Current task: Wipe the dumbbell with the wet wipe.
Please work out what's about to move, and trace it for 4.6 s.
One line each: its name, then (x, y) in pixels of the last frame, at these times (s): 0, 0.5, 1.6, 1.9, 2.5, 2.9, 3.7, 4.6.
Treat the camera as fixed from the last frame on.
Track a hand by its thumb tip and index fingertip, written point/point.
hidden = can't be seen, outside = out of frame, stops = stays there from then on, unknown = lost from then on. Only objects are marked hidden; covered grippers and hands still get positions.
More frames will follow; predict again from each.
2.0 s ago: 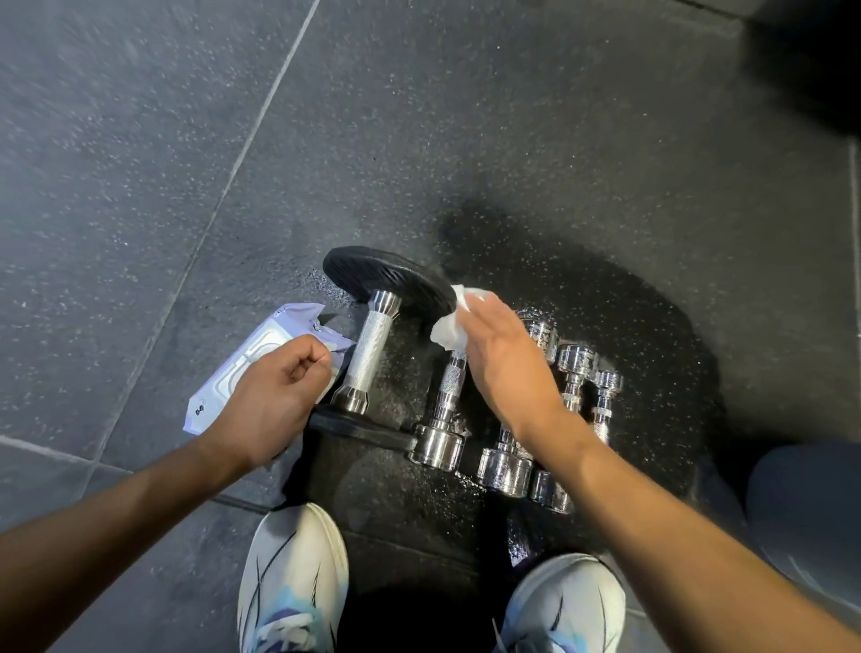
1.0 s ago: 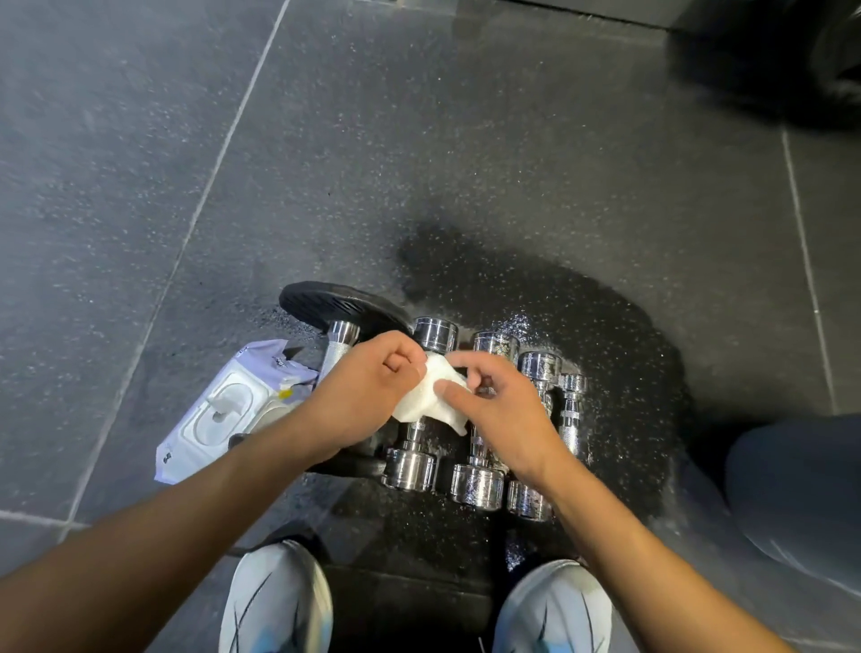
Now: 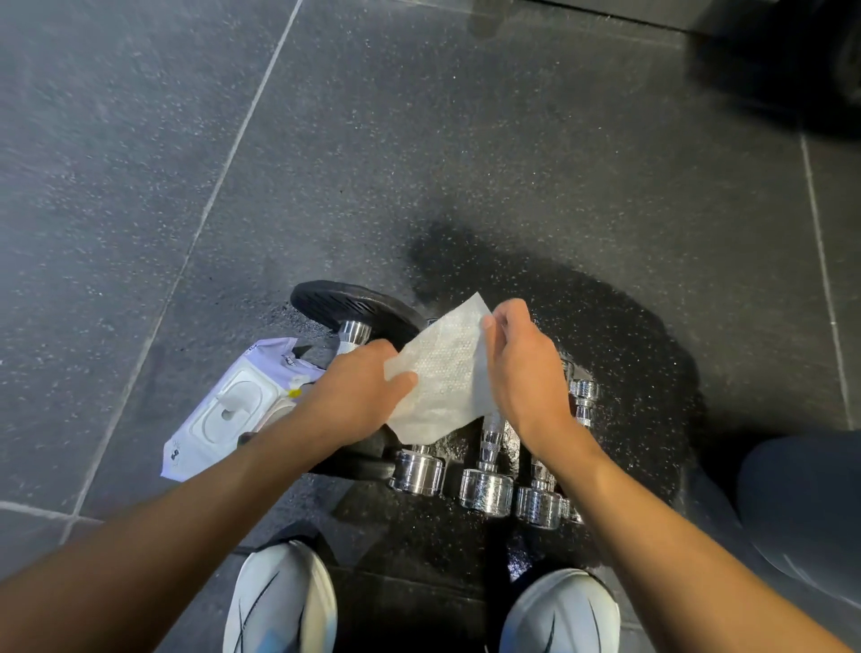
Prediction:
white wet wipe: (441, 373) (441, 332) (440, 384) (425, 385) (421, 402) (407, 449) (426, 479) (418, 496)
left hand: (413, 371)/(393, 370) (393, 387)/(388, 365) (412, 440)/(388, 457) (403, 393)/(391, 408) (396, 385)/(396, 396) (389, 389)/(410, 396) (401, 432)/(442, 427) (392, 439)/(452, 418)
right hand: (491, 316)/(493, 333) (427, 380)/(457, 330) (447, 447)/(426, 382) (433, 411)/(416, 361) (420, 423)/(409, 401) (418, 473)/(401, 436) (420, 528)/(401, 486) (397, 549)/(384, 494)

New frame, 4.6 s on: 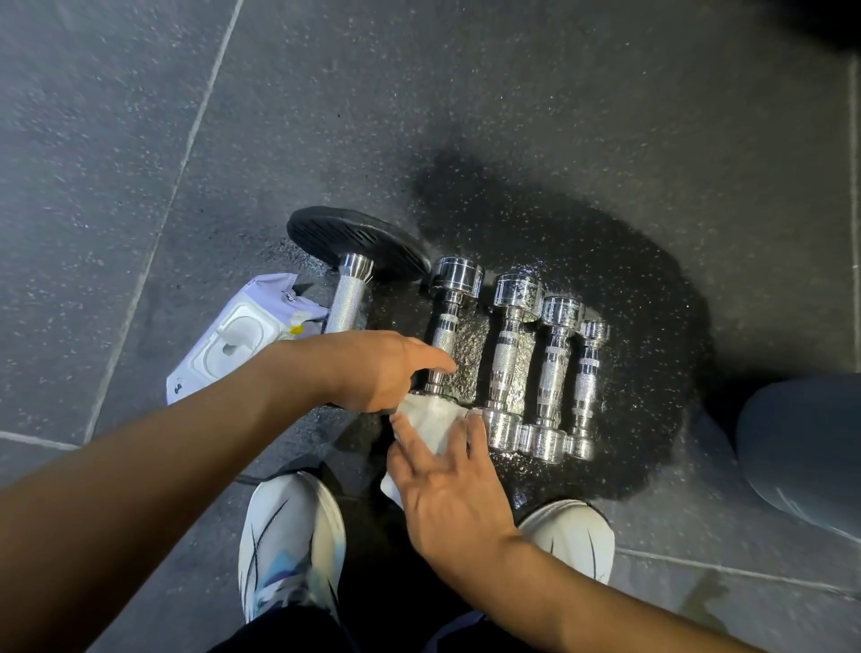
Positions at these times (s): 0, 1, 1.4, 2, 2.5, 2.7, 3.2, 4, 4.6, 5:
white wet wipe: (424, 431) (409, 433) (402, 433) (407, 431) (411, 426) (417, 411) (426, 374) (497, 285) (502, 290) (503, 294)
left hand: (397, 376)/(458, 357) (395, 375)/(446, 353) (401, 387)/(445, 363) (407, 380)/(450, 370) (397, 386)/(447, 359) (397, 373)/(459, 323) (414, 356)/(456, 307) (410, 351)/(447, 328) (417, 353)/(442, 342) (414, 352)/(440, 341)
right hand: (403, 479)/(390, 429) (416, 438)/(416, 398) (402, 412)/(398, 384) (412, 396)/(415, 397) (416, 373)/(424, 379) (433, 360)/(424, 351) (440, 377)/(432, 383) (488, 292)/(489, 272) (511, 328)/(531, 267) (507, 315)/(537, 271)

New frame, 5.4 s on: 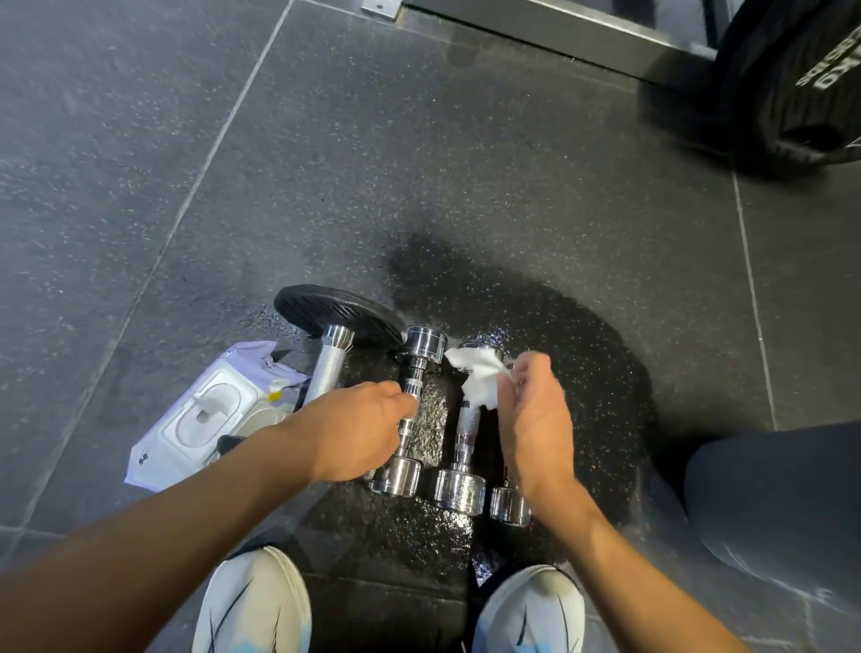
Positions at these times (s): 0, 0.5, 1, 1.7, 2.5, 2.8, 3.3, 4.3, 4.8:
white wet wipe: (482, 374) (465, 380) (461, 402) (453, 417) (448, 407) (451, 411) (431, 479) (440, 432) (452, 407)
left hand: (389, 417)/(419, 404) (387, 419)/(414, 410) (390, 419)/(417, 411) (392, 419)/(412, 416) (384, 422)/(406, 421) (390, 420)/(410, 418) (390, 421)/(406, 424) (393, 427)/(402, 432) (396, 427)/(407, 426)
right hand: (510, 375)/(507, 384) (479, 410)/(465, 391) (453, 404)/(459, 406) (451, 409)/(454, 407) (452, 393)/(444, 403) (448, 421)/(470, 399) (454, 550)/(430, 497) (447, 444)/(454, 425) (452, 381)/(461, 382)

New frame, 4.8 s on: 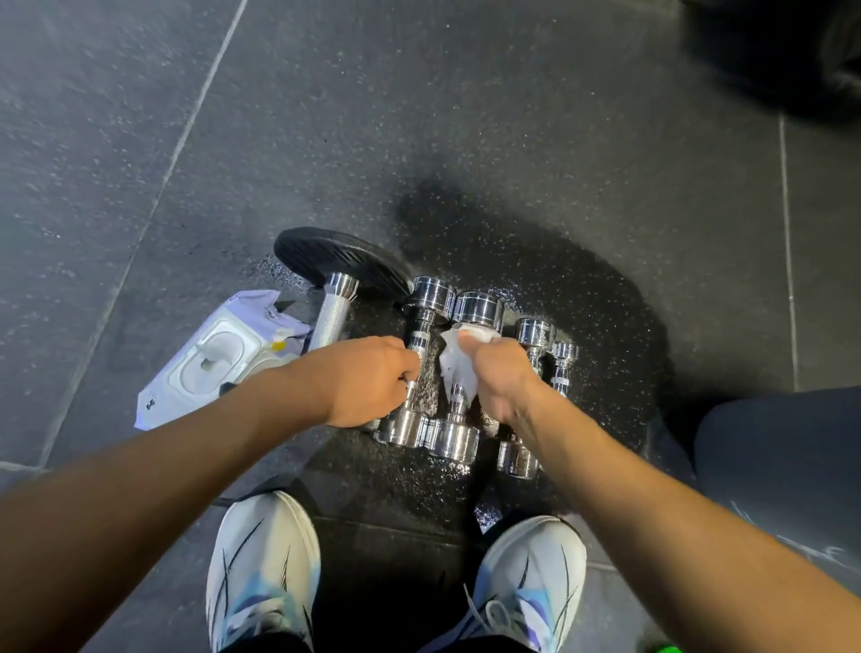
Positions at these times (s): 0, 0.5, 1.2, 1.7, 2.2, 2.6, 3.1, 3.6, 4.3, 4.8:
white wet wipe: (460, 361) (452, 371) (451, 375) (454, 367) (459, 361) (454, 378) (461, 369) (459, 365) (457, 352) (474, 349)
right hand: (460, 334)/(470, 336) (444, 369)/(450, 371) (446, 371)/(461, 366) (462, 330)/(461, 349) (481, 340)/(473, 358) (455, 357)/(464, 378) (462, 354)/(461, 357) (453, 350)/(465, 353) (451, 358)/(456, 355) (469, 370)/(479, 355)

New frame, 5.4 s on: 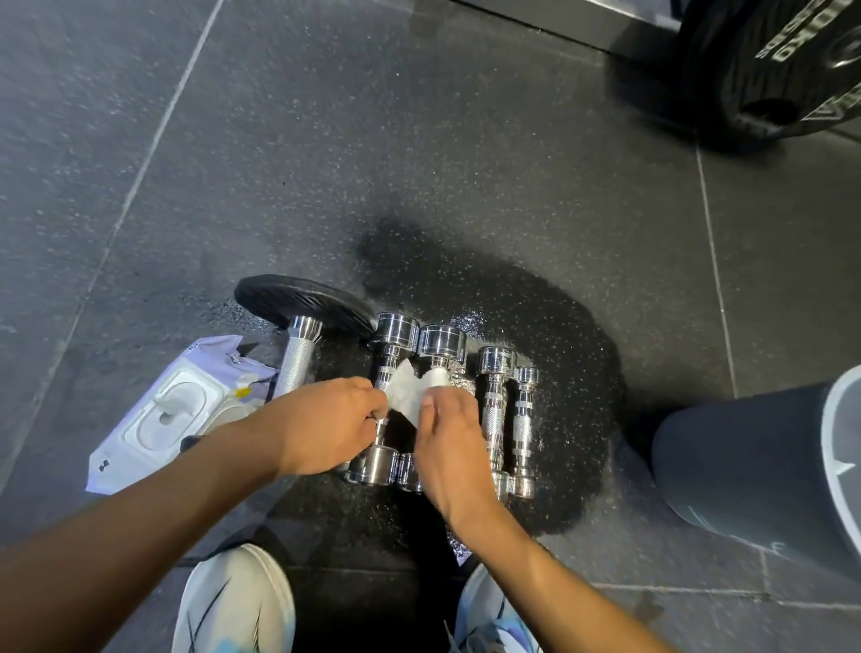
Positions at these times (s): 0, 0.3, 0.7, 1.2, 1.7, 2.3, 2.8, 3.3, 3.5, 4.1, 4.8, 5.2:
white wet wipe: (416, 392) (417, 396) (422, 384) (424, 407) (419, 397) (421, 388) (420, 415) (424, 387) (418, 411) (466, 384) (424, 404) (428, 438)
right hand: (427, 400)/(418, 401) (418, 395)/(428, 402) (422, 375)/(419, 381) (415, 420)/(429, 402) (413, 409)/(429, 387) (419, 371)/(416, 374) (421, 427)/(446, 400) (430, 370)/(420, 381) (410, 416)/(426, 410) (462, 386)/(451, 376) (434, 431)/(438, 460) (398, 475)/(386, 447)

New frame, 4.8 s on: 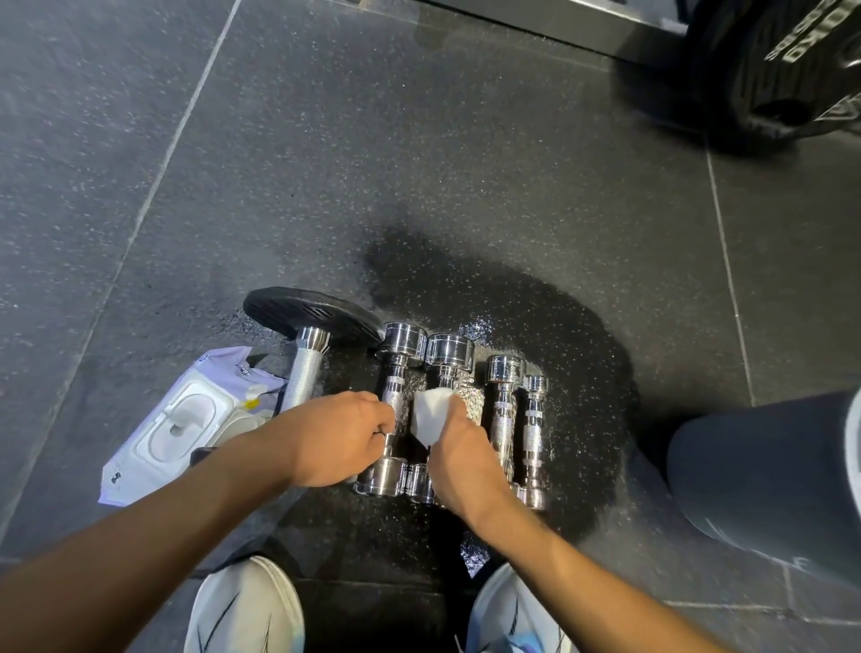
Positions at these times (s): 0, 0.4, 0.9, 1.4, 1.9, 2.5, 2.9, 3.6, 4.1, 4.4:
white wet wipe: (432, 413) (436, 449) (545, 322) (507, 374) (486, 432) (587, 366) (498, 443) (488, 491) (491, 405) (495, 395)
left hand: (382, 431)/(389, 434) (382, 432)/(386, 439) (382, 427)/(392, 432) (381, 429)/(392, 434) (383, 428)/(390, 437) (448, 391)/(460, 386) (494, 372)/(544, 362) (471, 365)/(530, 363) (476, 374)/(526, 361) (470, 375)/(525, 362)
right hand: (443, 441)/(447, 470) (407, 486)/(395, 457) (533, 357)/(521, 321) (499, 426)/(494, 383) (475, 480)/(457, 451) (611, 392)/(612, 360) (507, 504)/(490, 455) (499, 587)/(493, 529) (499, 427)/(501, 399) (499, 402)/(491, 402)

